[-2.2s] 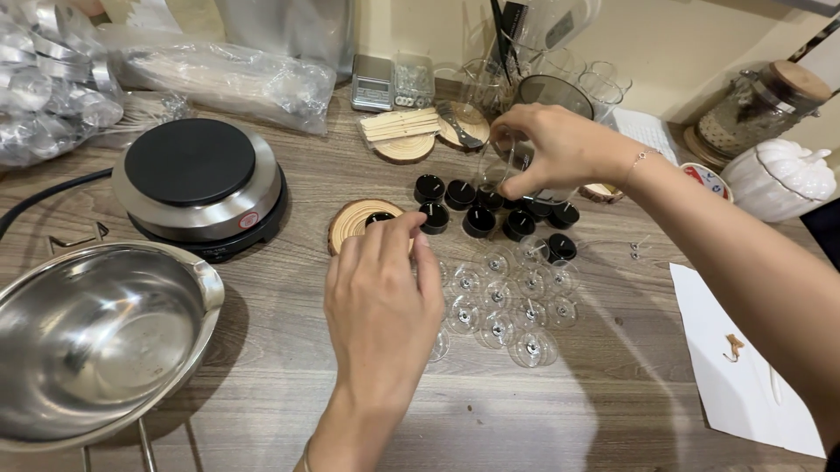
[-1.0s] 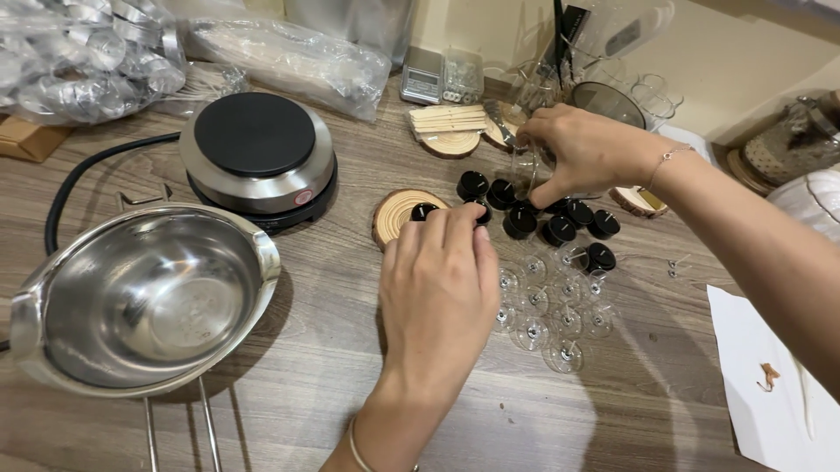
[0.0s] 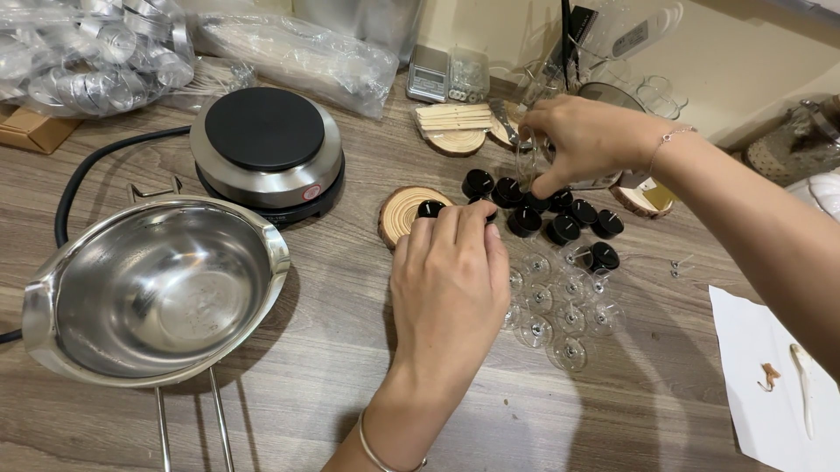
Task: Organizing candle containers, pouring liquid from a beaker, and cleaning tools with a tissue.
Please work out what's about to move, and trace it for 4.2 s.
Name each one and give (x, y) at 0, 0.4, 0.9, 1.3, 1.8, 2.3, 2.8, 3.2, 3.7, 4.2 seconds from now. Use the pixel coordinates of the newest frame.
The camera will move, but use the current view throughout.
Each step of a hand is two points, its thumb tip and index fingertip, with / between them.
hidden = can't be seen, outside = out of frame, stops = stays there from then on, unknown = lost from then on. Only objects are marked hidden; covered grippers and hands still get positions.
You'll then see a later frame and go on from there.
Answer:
glass beaker: (541, 157) (540, 149) (538, 145) (541, 143) (541, 143) (545, 144) (548, 146) (556, 149) (619, 146) outside
left hand: (490, 229)/(483, 211) (489, 230)/(482, 207) (491, 230)/(485, 211) (492, 230)/(484, 211) (491, 231)/(485, 212) (491, 231)/(483, 212) (492, 233)/(484, 215) (494, 232)/(487, 215) (489, 235)/(481, 213) (623, 335)/(619, 307)
right hand: (539, 190)/(528, 121) (526, 191)/(530, 132) (528, 187)/(528, 116) (528, 188)/(538, 132) (528, 187)/(541, 134) (535, 181)/(549, 137) (540, 176)/(557, 148) (552, 179)/(556, 139) (639, 148)/(631, 100) outside

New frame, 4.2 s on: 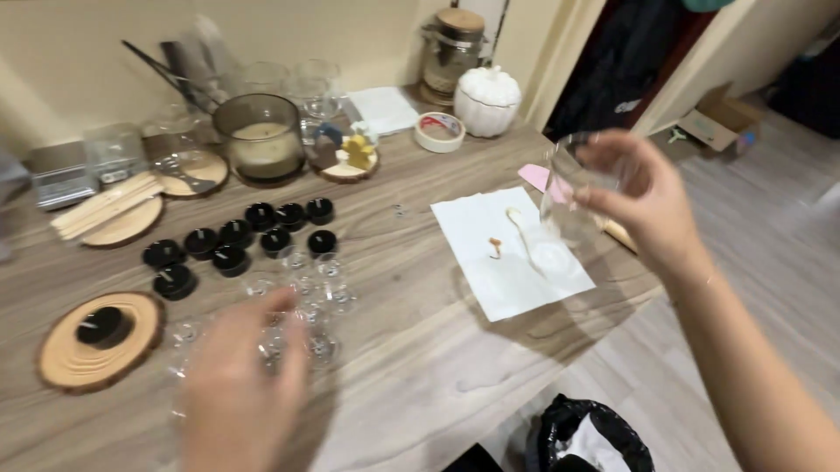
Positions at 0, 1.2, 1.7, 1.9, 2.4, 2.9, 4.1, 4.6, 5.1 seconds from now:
glass beaker: (584, 186) (576, 246) stops
clear tealight cup with wick: (346, 268) (346, 268) (346, 268) (346, 268) (346, 268) (353, 267) (391, 256) (397, 237) (397, 237)
left hand: (305, 319)/(296, 297) (511, 324)/(462, 258) (305, 359)/(296, 345) (216, 357)/(200, 344) (200, 313)/(195, 309) (273, 309)/(267, 292) (269, 310)/(261, 297) (283, 305)/(244, 265) (357, 342)/(197, 254)
right hand: (581, 194)/(591, 143) (578, 254)/(596, 206) (499, 284)/(511, 250) (407, 288)/(405, 265) (378, 265)/(378, 255) (371, 275)/(363, 265) (381, 262)/(376, 249) (396, 236)/(397, 202) (354, 323)/(383, 217)

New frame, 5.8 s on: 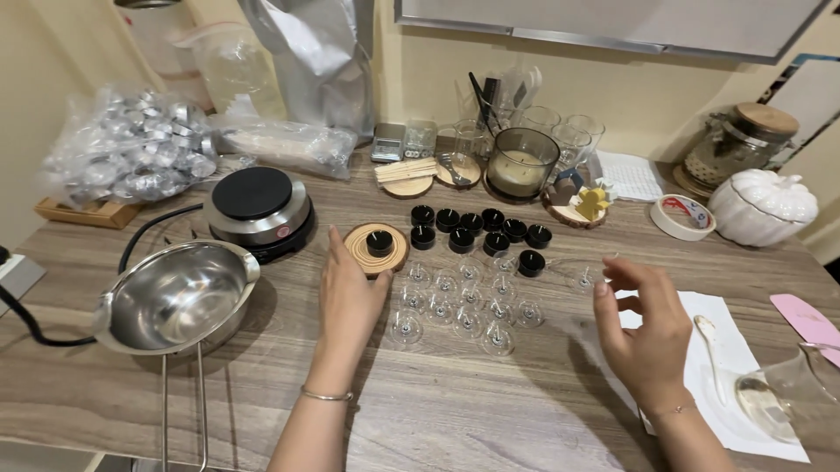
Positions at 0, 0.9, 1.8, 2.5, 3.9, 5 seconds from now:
round wood slice coaster: (375, 249) (369, 230) stops
black tealight candle: (379, 243) (372, 224) (377, 220) stops
clear tealight cup with wick: (587, 279) (587, 279) (587, 279) (587, 279) (587, 279) (617, 261)
clear tealight cup with wick: (406, 328) (406, 328) (406, 328) hidden (403, 316) (412, 299)
clear tealight cup with wick: (503, 287) (503, 287) (503, 287) (503, 287) (503, 287) (591, 278)
left hand: (390, 272)/(326, 225) (386, 251)/(316, 208) (391, 247)/(326, 205) (448, 310)/(435, 257) (419, 331)/(376, 263) (592, 294)/(580, 267)
right hand: (598, 283)/(606, 264) (615, 280)/(621, 257) (599, 282)/(601, 263) (518, 309)/(513, 276) (513, 364)/(518, 329) (644, 268)/(645, 258)

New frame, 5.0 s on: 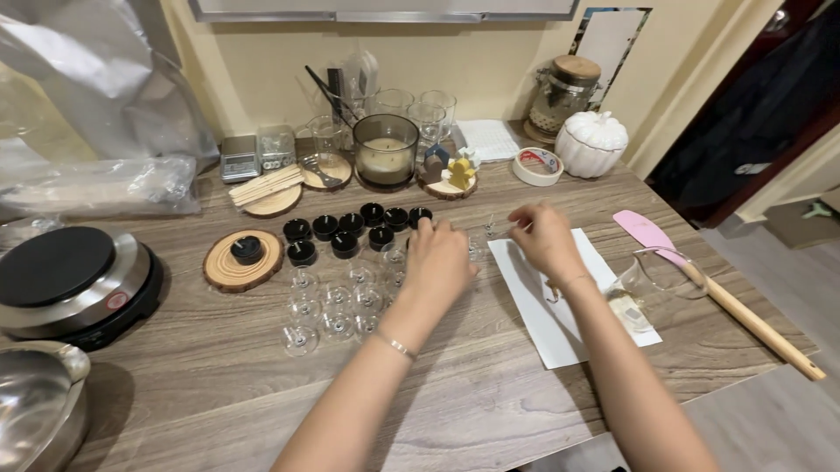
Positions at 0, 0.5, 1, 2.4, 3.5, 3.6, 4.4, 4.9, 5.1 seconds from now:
clear tealight cup with wick: (472, 253) (474, 251) (462, 232) (455, 211) (455, 211) hidden hidden hidden hidden
clear tealight cup with wick: (362, 275) hidden hidden hidden (421, 216) (462, 204) (488, 208) (459, 223) (459, 223)
clear tealight cup with wick: hidden (426, 297) (426, 297) (491, 216) (492, 227) (492, 227) (502, 222) hidden hidden
clear tealight cup with wick: (369, 300) hidden hidden hidden hidden hidden hidden hidden (383, 269)
left hand: (476, 268)/(462, 246) (426, 247)/(403, 212) (411, 304)/(381, 254) (371, 265)/(378, 266) (407, 228)/(406, 226) (448, 216)/(447, 210) (461, 209)/(463, 210) (409, 246)/(414, 243) (391, 267)/(391, 263)
right hand: (516, 229)/(515, 220) (498, 249)/(489, 228) (457, 244)/(459, 219) (502, 206)/(495, 206) (526, 201)/(520, 197) (530, 205)/(522, 202) (490, 237)/(497, 218) (522, 212)/(517, 215) (545, 213)/(546, 209)

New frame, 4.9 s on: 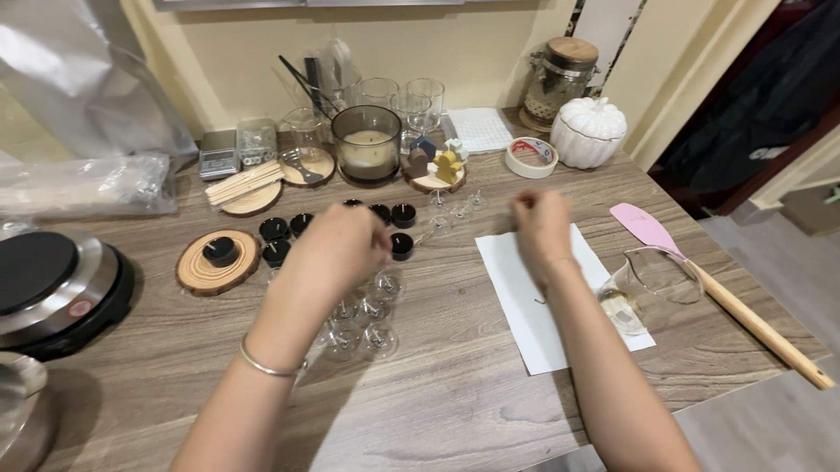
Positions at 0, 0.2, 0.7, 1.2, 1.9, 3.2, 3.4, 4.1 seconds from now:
clear tealight cup with wick: hidden (361, 273) (389, 286) (507, 223) hidden hidden hidden hidden
clear tealight cup with wick: (379, 340) (379, 340) (379, 340) (379, 340) hidden (507, 187) (509, 192) hidden
clear tealight cup with wick: (343, 340) (343, 340) (343, 340) (343, 340) (343, 340) (434, 300) (462, 267) hidden
left hand: (385, 249)/(391, 246) (368, 271)/(368, 266) (373, 308)/(361, 297) (387, 304)/(372, 300) (457, 233)/(458, 232) (417, 285)/(418, 285) (442, 252)/(448, 250) (267, 288)/(265, 278)
right hand: (511, 207)/(507, 211) (537, 207)/(539, 203) (419, 297)/(411, 283) (510, 223)/(507, 222) (483, 264)/(477, 242) (515, 179)/(530, 172) (506, 190)/(523, 180) (343, 285)/(345, 279)

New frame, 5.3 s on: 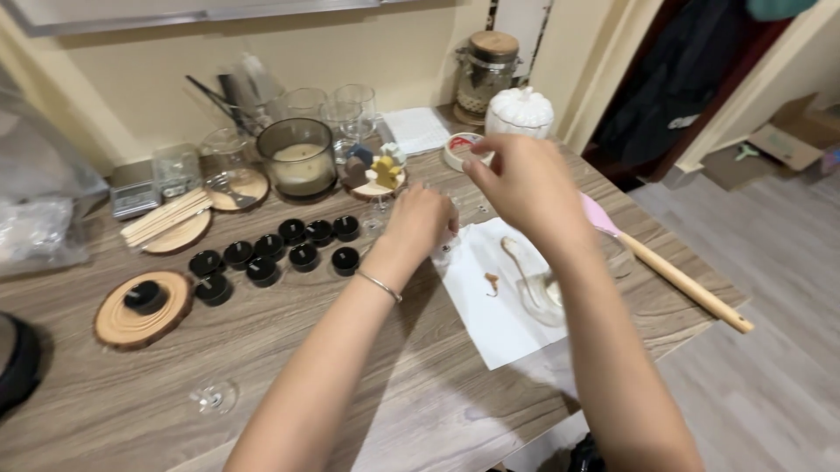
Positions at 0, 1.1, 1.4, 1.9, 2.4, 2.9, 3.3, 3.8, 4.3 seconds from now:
glass beaker: (558, 282) (558, 282) (558, 282) (558, 282) (602, 280) (656, 274) (650, 307) (630, 292) (646, 254)
clear tealight cup with wick: (215, 396) (200, 419) (263, 379) (427, 271) (437, 270) stops
left hand: (446, 228)/(450, 229) (209, 445)/(164, 403) (284, 386)/(257, 357) (437, 287)/(417, 263) (505, 329)/(491, 284) (544, 365)/(492, 282) (558, 387)/(501, 293) (545, 368)/(511, 276) (481, 293)/(488, 281)
right hand: (471, 169)/(482, 153) (228, 411)/(218, 386) (314, 382)/(301, 350) (660, 292)/(681, 264) (572, 299)/(625, 240) (621, 313)/(655, 227) (616, 348)/(665, 253) (601, 345)/(624, 230) (615, 278)/(649, 210)

